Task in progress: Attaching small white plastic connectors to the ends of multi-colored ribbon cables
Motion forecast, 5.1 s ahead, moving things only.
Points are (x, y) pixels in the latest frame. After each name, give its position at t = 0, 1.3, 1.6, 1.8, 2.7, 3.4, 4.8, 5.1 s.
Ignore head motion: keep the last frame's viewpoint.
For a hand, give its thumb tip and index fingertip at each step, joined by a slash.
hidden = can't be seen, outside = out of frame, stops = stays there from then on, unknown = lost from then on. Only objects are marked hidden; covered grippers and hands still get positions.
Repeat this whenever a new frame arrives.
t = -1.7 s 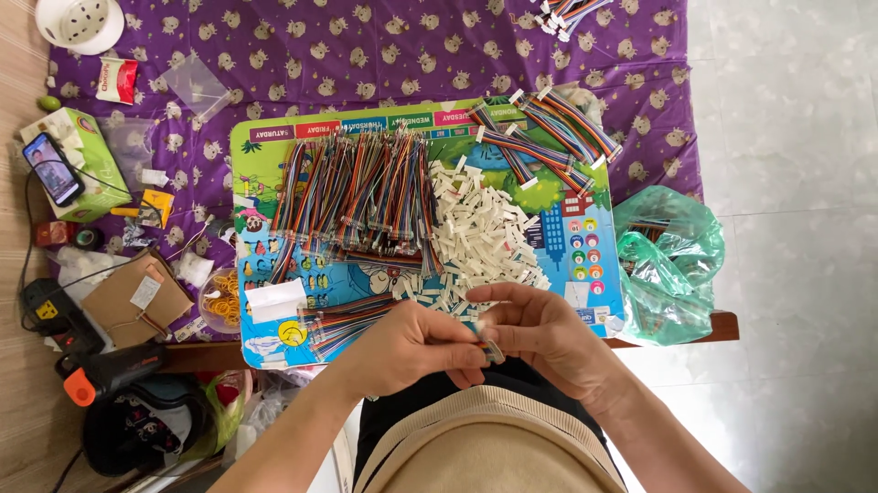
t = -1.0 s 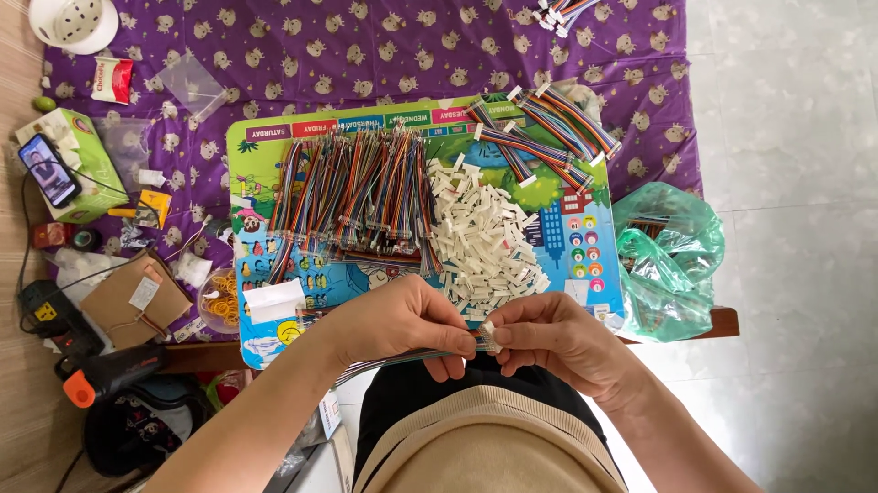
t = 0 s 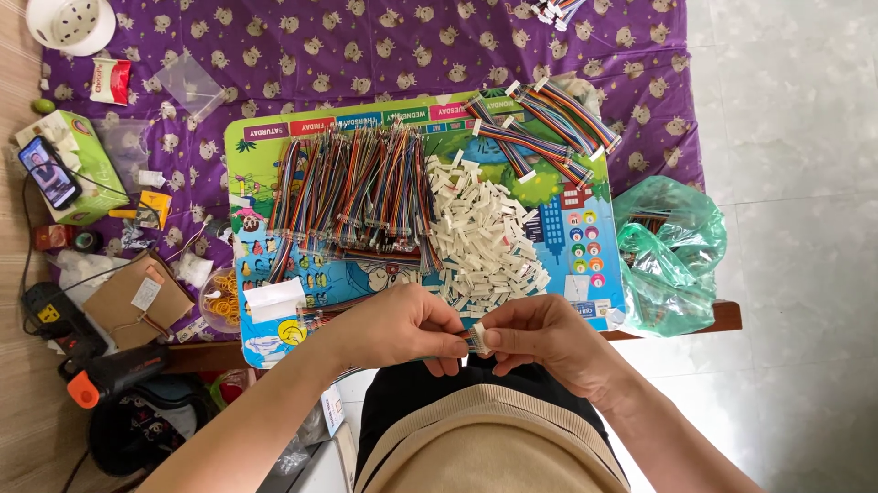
multi-colored ribbon cable: (412, 357) (460, 335) (456, 327) (455, 319) (327, 319) (370, 308) hidden hidden
multi-colored ribbon cable: hidden hidden hidden hidden hidden hidden (423, 238) (419, 278)
small white plastic connector: (480, 338) (468, 331) (473, 320) (469, 313) hidden hidden hidden hidden
handful of white plastic connectors: hidden hidden hidden hidden hidden (492, 243) (483, 299) (492, 327)
left hand: (464, 350)/(474, 354) (461, 339)/(445, 364) (457, 329)/(432, 342) (460, 323)/(444, 336) (407, 296)/(403, 276) (390, 233)/(371, 239) (434, 283)/(433, 304) (384, 214)/(406, 220)
right hand: (484, 343)/(477, 334) (466, 336)/(470, 336) (476, 323)/(475, 320) (472, 318)/(468, 313) (475, 293)/(497, 244) (454, 258)/(462, 245) (449, 261)/(449, 290) (462, 326)/(471, 343)

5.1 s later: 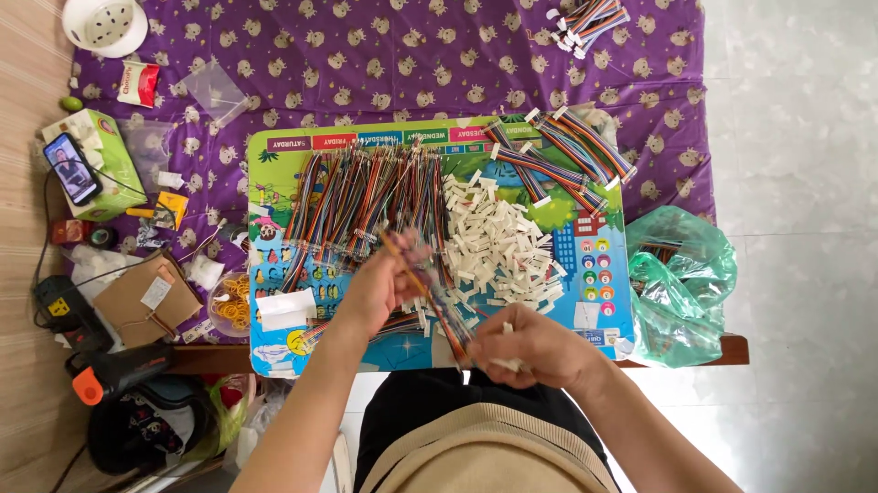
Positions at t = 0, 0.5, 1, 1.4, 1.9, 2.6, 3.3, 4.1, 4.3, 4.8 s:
multi-colored ribbon cable: (434, 299) (463, 256) (452, 267) (447, 276) (448, 262) (446, 298) (467, 268) (449, 289) (445, 297) (460, 365)
handful of white plastic connectors: (505, 353) (524, 340) (520, 346) (518, 361) (520, 354) (520, 372) (520, 359) (515, 375) (514, 380) (538, 320)
left hand: (402, 233)/(422, 239) (491, 309)/(508, 289) (465, 263)/(480, 255) (453, 259)/(469, 262) (479, 297)/(498, 302) (430, 258)/(440, 270) (499, 323)/(510, 308) (453, 269)/(471, 276) (433, 242)/(451, 240) (518, 315)/(497, 350)
right hand: (475, 350)/(483, 368) (487, 320)/(485, 328) (478, 330)/(475, 339) (475, 343)/(466, 359) (478, 331)/(485, 352) (478, 353)/(473, 372) (483, 332)/(475, 350) (469, 356)/(466, 373) (469, 362)/(462, 381) (509, 278)/(492, 293)

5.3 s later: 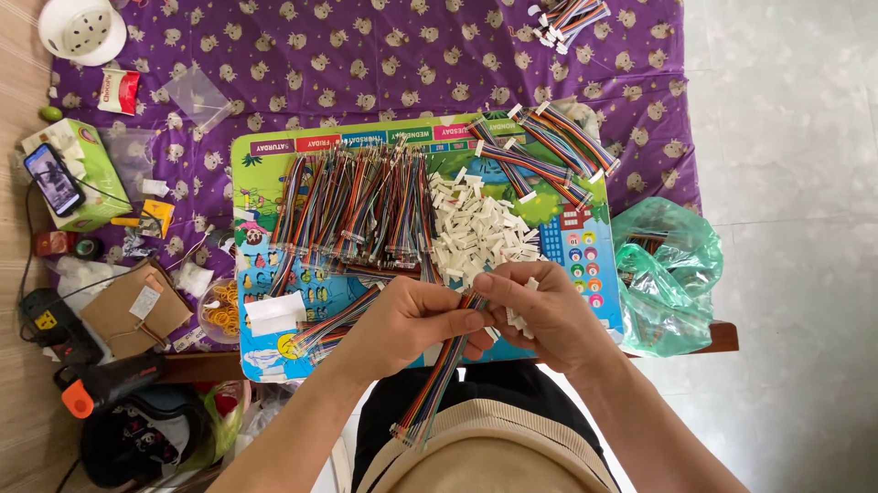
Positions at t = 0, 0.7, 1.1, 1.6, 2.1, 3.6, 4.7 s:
multi-colored ribbon cable: (442, 370) (435, 374) (436, 369) (431, 377) (427, 362) (403, 347) (399, 345)
handful of white plastic connectors: (516, 318) (507, 323) (514, 323) (510, 322) (504, 319) (528, 316) (536, 323)
left hand: (491, 320)/(481, 352) (482, 330)/(479, 340) (481, 325)/(477, 336) (479, 321)/(475, 337) (471, 300)/(478, 313) (470, 325)/(466, 338) (465, 335)/(465, 340)
right hand: (481, 280)/(484, 306) (467, 283)/(477, 318) (479, 279)/(483, 315) (454, 299)/(449, 303) (474, 277)/(466, 294) (491, 313)/(484, 305) (491, 322)/(486, 314)

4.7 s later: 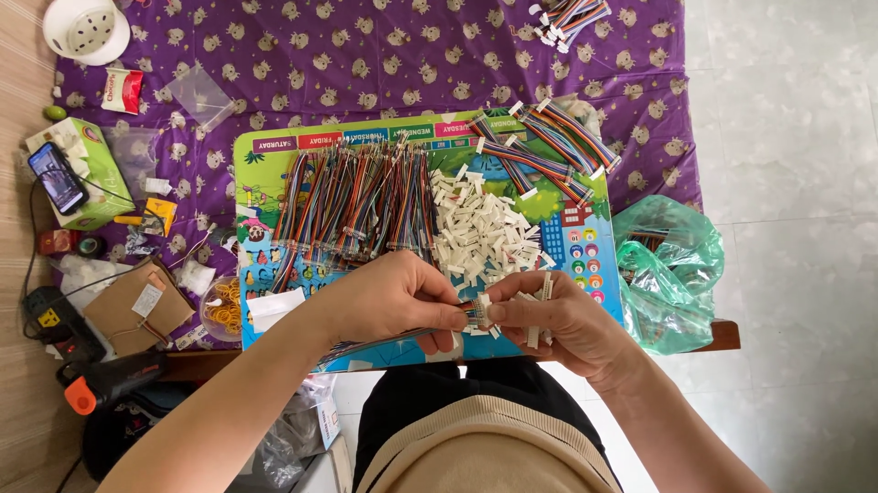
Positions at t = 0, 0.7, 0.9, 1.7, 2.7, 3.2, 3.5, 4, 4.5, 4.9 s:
multi-colored ribbon cable: (401, 337) (403, 340) (401, 342) (411, 341) (450, 316) (449, 323) (441, 321) (435, 317) (432, 323) (431, 324)
handful of white plastic connectors: (536, 315) (529, 307) (522, 315) (531, 319) (521, 321) (517, 323) (518, 321) (512, 320) (505, 323) (500, 326)
small white plastic connector: (484, 310) (480, 303) (474, 311) (485, 318) (478, 317) (471, 321) (472, 316) (469, 313) (458, 319) (457, 313)
left hand: (465, 327)/(466, 331) (469, 319)/(465, 333) (462, 324)/(463, 337) (453, 305)/(462, 321) (463, 305)/(462, 331) (455, 319)/(448, 344) (459, 319)/(452, 343) (454, 320)/(444, 336) (451, 328)/(445, 354) (452, 327)/(439, 341)
right hand: (492, 315)/(487, 306) (481, 309)/(480, 301) (477, 320)/(479, 313) (484, 324)/(484, 314) (475, 325)/(476, 315) (470, 324)/(470, 318) (474, 323)/(473, 314) (469, 318)/(468, 310) (462, 325)/(460, 317) (461, 319)/(459, 311)

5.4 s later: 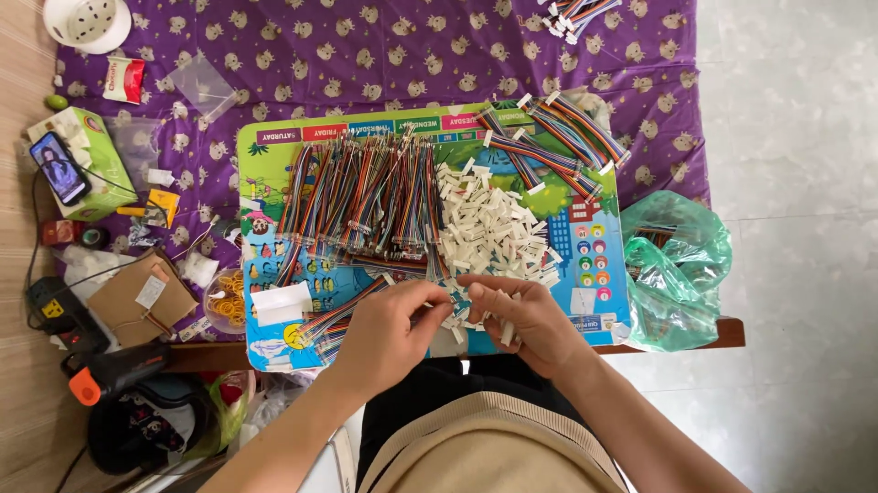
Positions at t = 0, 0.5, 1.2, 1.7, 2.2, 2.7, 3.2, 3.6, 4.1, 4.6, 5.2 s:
multi-colored ribbon cable: (423, 315) (439, 329) (366, 316) (366, 316) hidden hidden hidden hidden hidden hidden hidden
multi-colored ribbon cable: hidden hidden hidden (363, 185) (429, 249) (443, 244) (444, 253) (462, 266) (470, 304) (473, 333) (465, 342)
handful of white plastic connectors: (506, 318) (516, 327) (517, 296) (517, 296) (473, 324) (513, 323) (520, 315) (532, 326) (531, 308) (529, 285) (535, 290)
left hand: (451, 305)/(453, 306) (447, 302)/(452, 317) (374, 272)/(372, 268) (356, 207)/(350, 225) (437, 290)/(446, 317) (485, 301)/(492, 290) (483, 282)/(491, 279) (462, 235)/(476, 230) (468, 239)/(485, 237) (521, 290)/(509, 316) (509, 302)/(511, 307)
right hand: (472, 288)/(463, 283) (471, 306)/(461, 300) (518, 256)/(500, 270) (509, 257)/(490, 257) (444, 286)/(434, 303) (480, 307)/(477, 317) (487, 306)/(481, 316) (498, 321)/(494, 333) (518, 311)/(501, 308) (498, 251)/(495, 277) (497, 255)/(492, 285)

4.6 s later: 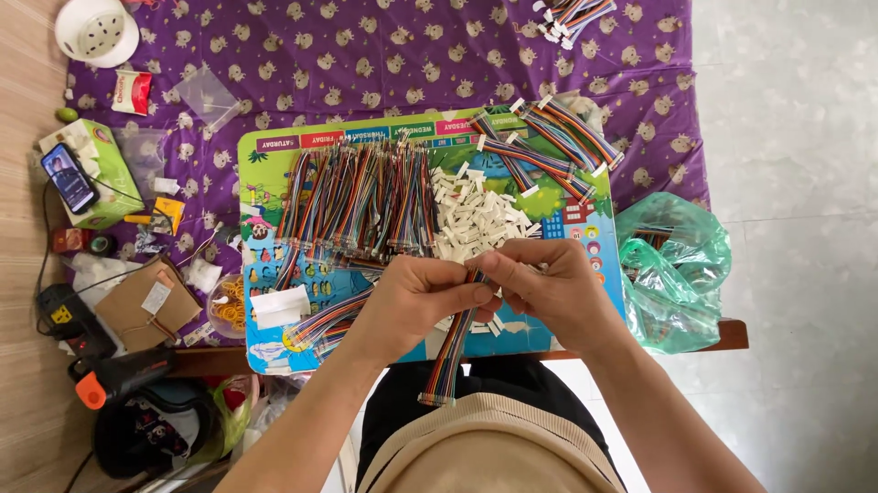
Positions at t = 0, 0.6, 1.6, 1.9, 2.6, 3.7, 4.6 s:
multi-colored ribbon cable: (454, 336) (447, 344) (426, 324) (433, 340) (430, 327) (399, 352) (394, 351)
handful of white plastic connectors: (510, 288) (516, 293) (514, 291) (504, 283) (500, 319) (523, 320) (528, 325)
left hand: (500, 292)/(487, 318) (489, 304)/(491, 309) (462, 274)/(469, 281) (475, 305)/(485, 310) (469, 289)/(480, 294) (468, 330)/(469, 340) (464, 334)/(465, 348)
right hand: (479, 255)/(478, 281) (478, 258)/(475, 288) (511, 237)/(473, 245) (502, 261)/(471, 246) (479, 281)/(467, 285) (487, 320)/(476, 299) (487, 322)/(478, 303)

